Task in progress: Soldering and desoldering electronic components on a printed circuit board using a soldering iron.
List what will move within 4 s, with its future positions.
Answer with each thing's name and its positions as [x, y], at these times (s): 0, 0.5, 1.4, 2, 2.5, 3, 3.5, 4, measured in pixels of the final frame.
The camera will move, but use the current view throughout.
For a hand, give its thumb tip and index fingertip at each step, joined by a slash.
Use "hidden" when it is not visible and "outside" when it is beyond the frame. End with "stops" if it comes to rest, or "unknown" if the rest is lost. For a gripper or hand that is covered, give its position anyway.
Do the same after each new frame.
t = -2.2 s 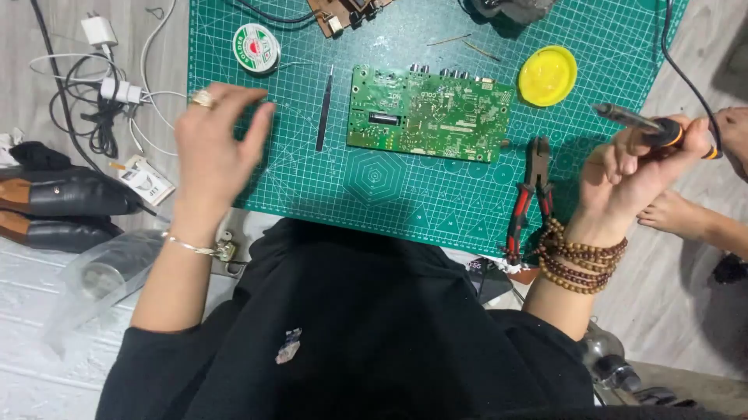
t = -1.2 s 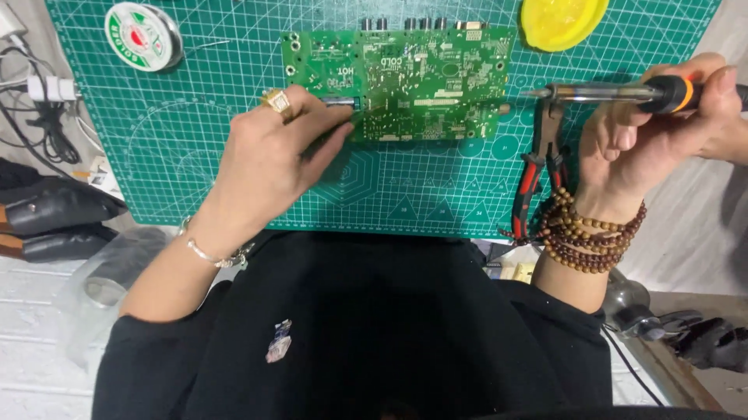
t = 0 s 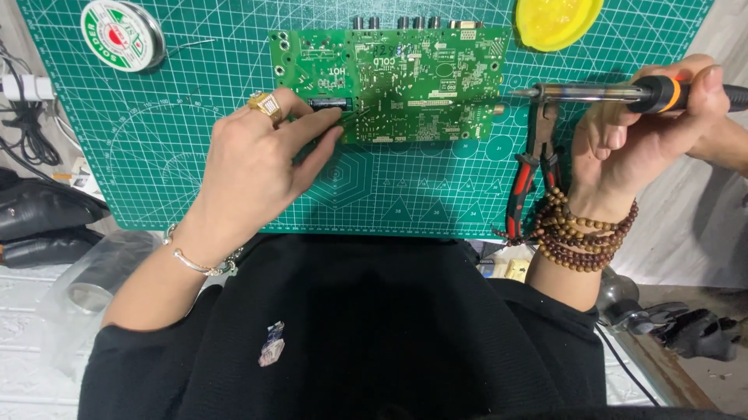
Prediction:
black and orange soldering iron: [658, 93] [652, 99] [620, 105] [605, 107] stops
right hand: [720, 94]/[649, 94] [710, 101]/[646, 103] [682, 95]/[645, 97] [658, 90]/[629, 97] [660, 91]/[636, 99] [659, 95]/[634, 100] stops

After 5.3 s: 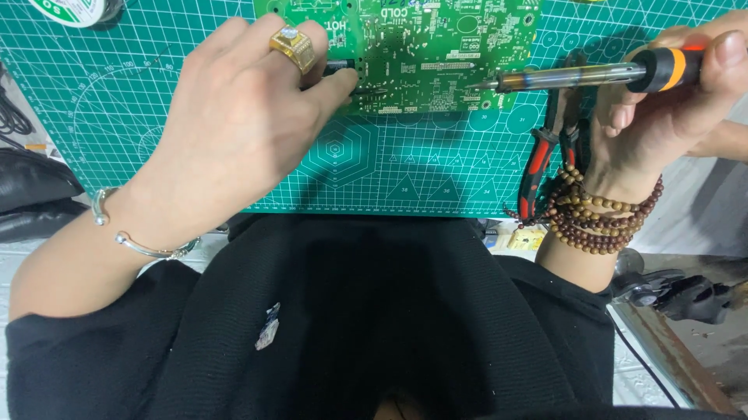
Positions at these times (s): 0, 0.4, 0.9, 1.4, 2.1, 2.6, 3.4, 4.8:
black and orange soldering iron: [660, 70] [660, 68] [659, 68] [657, 69] [575, 78] [571, 75] [573, 73] [624, 55]
black tweezers: [348, 93] [350, 91] [351, 95] [354, 94] [350, 75] [356, 80] [355, 59] [300, 108]
left hand: [338, 73]/[346, 56] [339, 77]/[340, 66] [346, 80]/[348, 64] [347, 83]/[345, 73] [326, 73]/[320, 68] [331, 82]/[330, 70] [318, 77]/[333, 44] [328, 92]/[306, 100]
right hand: [736, 53]/[681, 67] [738, 50]/[696, 60] [733, 50]/[699, 53] [728, 50]/[695, 58] [615, 73]/[586, 48] [608, 70]/[584, 48] [601, 63]/[578, 45] [691, 40]/[640, 31]

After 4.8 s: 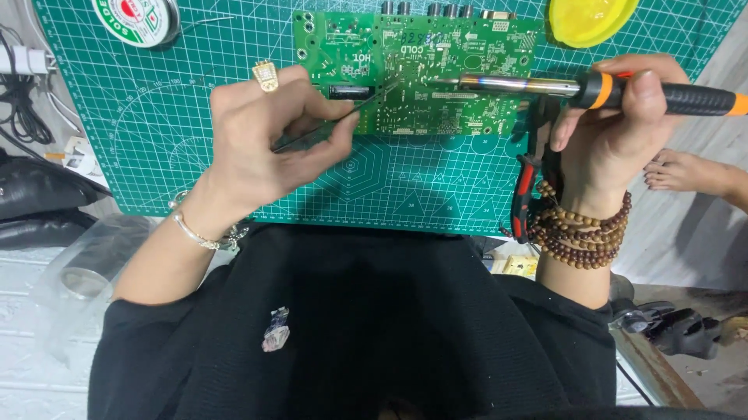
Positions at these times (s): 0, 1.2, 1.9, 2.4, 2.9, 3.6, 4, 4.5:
black and orange soldering iron: [598, 91] [610, 87] [628, 84] [642, 77] [639, 79] [599, 90] [568, 103] [564, 109]
black tweezers: [327, 125] [314, 110] [300, 108] [287, 69] [267, 81] [318, 91] [346, 89] [365, 87]
left hand: [351, 113]/[334, 118] [337, 109]/[324, 111] [318, 98]/[304, 111] [295, 86]/[282, 78] [292, 71]/[229, 61] [360, 90]/[338, 73] [371, 89]/[372, 77] [378, 90]/[382, 69]
right hand: [650, 81]/[611, 72] [665, 74]/[622, 73] [686, 79]/[646, 69] [695, 73]/[650, 71] [694, 76]/[646, 69] [649, 84]/[611, 76] [604, 97]/[590, 85] [602, 111]/[583, 89]

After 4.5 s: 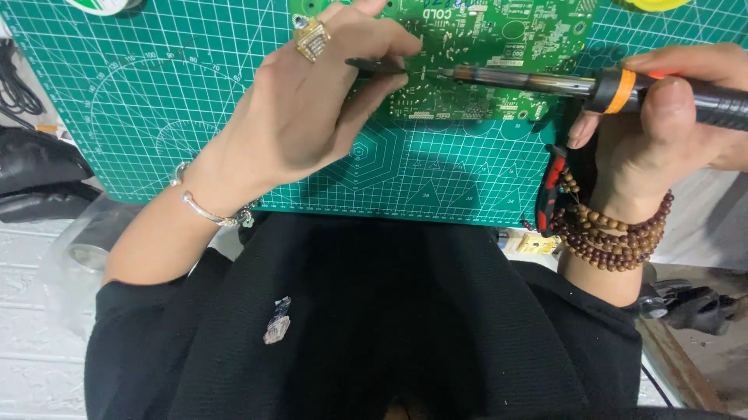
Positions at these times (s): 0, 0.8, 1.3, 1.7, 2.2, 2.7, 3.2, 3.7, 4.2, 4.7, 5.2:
black and orange soldering iron: [619, 91] [618, 92] [621, 86] [621, 89] [619, 89] [668, 87] outside outside outside [629, 85] [600, 101]
black tweezers: [381, 66] [375, 63] [372, 62] [373, 59] [373, 62] [365, 61] [339, 52] [341, 55] [362, 58] [371, 61] [374, 63]
left hand: [397, 69]/[403, 44] [390, 71]/[399, 35] [394, 66]/[402, 37] [394, 66]/[405, 38] [392, 67]/[403, 41] [380, 69]/[395, 39] [367, 73]/[369, 30] [370, 75]/[372, 36] [385, 80]/[389, 44] [391, 73]/[406, 40] [393, 75]/[408, 41]
right hand: [671, 95]/[646, 65] [672, 88]/[649, 62] [676, 85]/[655, 58] [678, 88]/[655, 60] [674, 88]/[653, 61] [739, 88]/[698, 54] outside [718, 20]/outside outside [693, 71]/[657, 70] [658, 85]/[630, 86]

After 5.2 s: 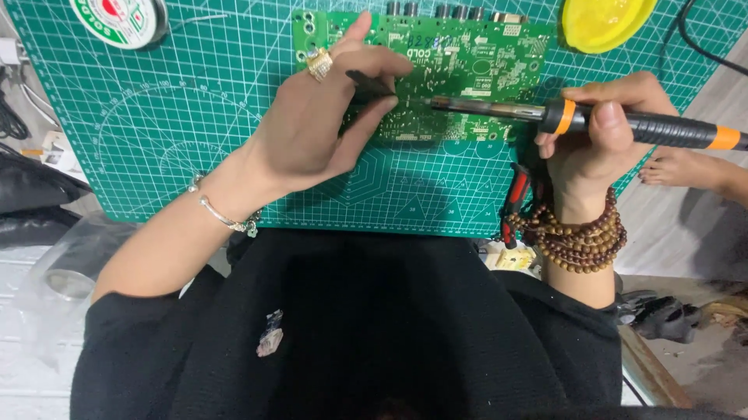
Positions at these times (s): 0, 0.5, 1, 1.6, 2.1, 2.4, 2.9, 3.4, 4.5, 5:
black and orange soldering iron: [565, 117] [564, 115] [566, 117] [569, 117] [571, 115] [571, 112] [578, 113] [582, 114] [584, 109] [577, 113]
right hand: [609, 103]/[588, 104] [610, 99]/[589, 101] [609, 103]/[586, 100] [611, 104]/[589, 99] [609, 119]/[586, 95] [615, 102]/[590, 87] [618, 118]/[584, 90] [628, 104]/[595, 81] [633, 98]/[588, 77] [628, 102]/[597, 89]

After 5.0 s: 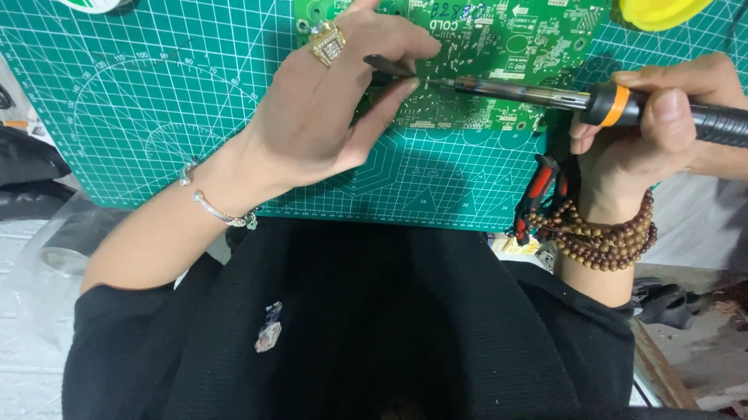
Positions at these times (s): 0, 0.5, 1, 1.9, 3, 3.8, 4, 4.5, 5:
right hand: [675, 96]/[638, 78] [663, 100]/[611, 77] [667, 104]/[616, 75] [668, 97]/[610, 72] [671, 97]/[619, 75] [678, 97]/[635, 73] [676, 96]/[642, 72] [678, 90]/[633, 63] [684, 89]/[634, 63]

